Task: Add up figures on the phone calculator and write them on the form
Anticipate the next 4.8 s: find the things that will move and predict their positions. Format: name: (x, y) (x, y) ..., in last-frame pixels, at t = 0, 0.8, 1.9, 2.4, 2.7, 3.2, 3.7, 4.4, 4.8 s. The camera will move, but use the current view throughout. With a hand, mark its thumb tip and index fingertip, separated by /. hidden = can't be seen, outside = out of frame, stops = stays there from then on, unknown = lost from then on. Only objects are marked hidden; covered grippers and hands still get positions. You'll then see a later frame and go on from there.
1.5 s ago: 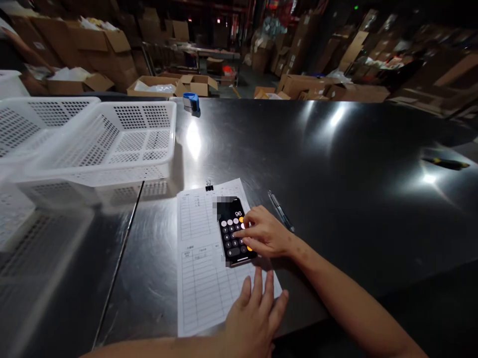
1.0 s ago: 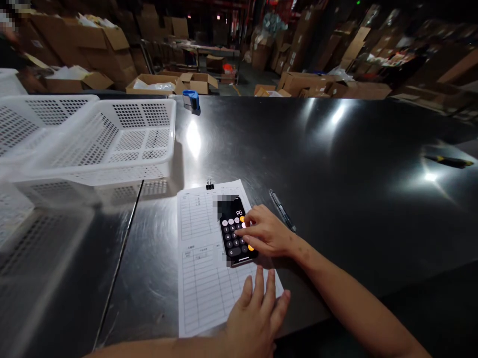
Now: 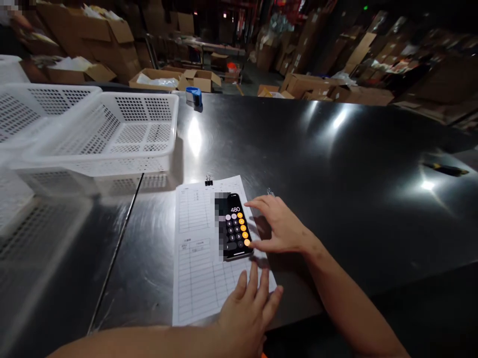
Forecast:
black smartphone with calculator screen: (235, 226) (212, 210) stops
left hand: (274, 333)/(281, 287) (278, 345)/(284, 282) (276, 337)/(269, 263) (283, 342)/(275, 265) (285, 346)/(274, 266) (284, 348)/(274, 266) (283, 342)/(274, 264) stops
right hand: (251, 245)/(245, 208) (270, 198)/(278, 186) (235, 206)/(229, 193) (240, 208)/(234, 198) (239, 207)/(232, 200) (240, 207)/(233, 199) (236, 210)/(228, 201) (232, 220)/(219, 218) (231, 221)/(220, 219)

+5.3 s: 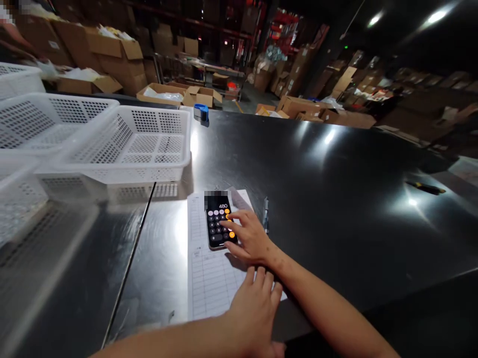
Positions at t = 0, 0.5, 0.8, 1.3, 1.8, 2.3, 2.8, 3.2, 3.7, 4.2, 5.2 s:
black ballpoint pen: (266, 215) (266, 215) (266, 215) (266, 215) (266, 215) (266, 215) (266, 215) (270, 215) (274, 216) (277, 217) (278, 232)
right hand: (226, 241)/(221, 224) (227, 237)/(223, 222) (239, 233)/(233, 227) (239, 237)/(231, 236) (241, 235)/(234, 235) (240, 234)/(235, 235) (235, 232)/(230, 213) (251, 210)/(246, 206) (262, 211)/(252, 205) (279, 210)/(278, 211) (249, 239)/(259, 247)

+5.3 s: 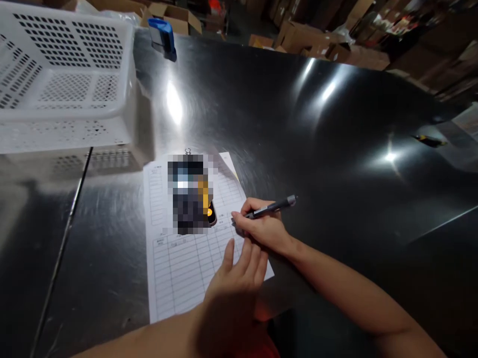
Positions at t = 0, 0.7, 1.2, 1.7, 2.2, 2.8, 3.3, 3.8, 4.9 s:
black ballpoint pen: (268, 209) (269, 209) (267, 210) (269, 210) (271, 210) (272, 208) (273, 207) (270, 205) (220, 247)
left hand: (258, 268)/(264, 248) (273, 317)/(264, 247) (272, 315)/(263, 248) (274, 315)/(263, 250) (274, 316)/(263, 249) (273, 317)/(264, 250) (273, 317)/(263, 250) (271, 310)/(264, 248) unknown
right hand: (232, 214)/(243, 222) (232, 214)/(242, 222) (232, 217)/(241, 224) (233, 216)/(242, 223) (235, 215)/(244, 223) (238, 214)/(246, 222) (241, 213)/(248, 221) (241, 212)/(251, 219) (209, 262)/(212, 219)

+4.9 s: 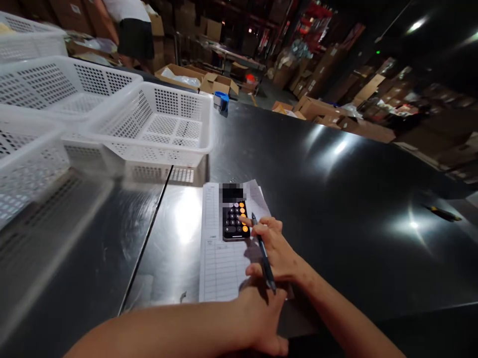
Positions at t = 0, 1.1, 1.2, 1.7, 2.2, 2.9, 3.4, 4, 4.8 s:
black ballpoint pen: (264, 253) (306, 231) (298, 234) (295, 242) (297, 242) (297, 241) (298, 242) (299, 240) (313, 225)
right hand: (242, 271)/(249, 236) (281, 223)/(285, 232) (273, 228)/(281, 233) (267, 238)/(274, 247) (268, 238)/(276, 248) (270, 237)/(278, 247) (270, 240)/(278, 248) (272, 237)/(282, 245) (297, 209)/(288, 217)

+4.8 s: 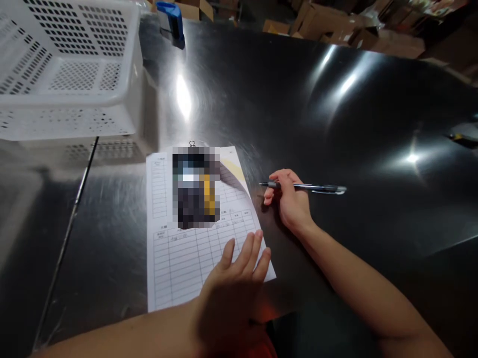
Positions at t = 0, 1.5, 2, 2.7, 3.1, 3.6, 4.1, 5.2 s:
black ballpoint pen: (302, 187) (277, 212) (275, 207) (274, 207) (274, 207) (275, 208) (292, 194) (266, 199)
right hand: (280, 168)/(271, 180) (248, 203)/(251, 193) (247, 205)/(249, 189) (247, 205)/(248, 190) (247, 205)/(248, 190) (246, 204)/(248, 189) (277, 172)/(264, 163) (259, 186)/(250, 174)

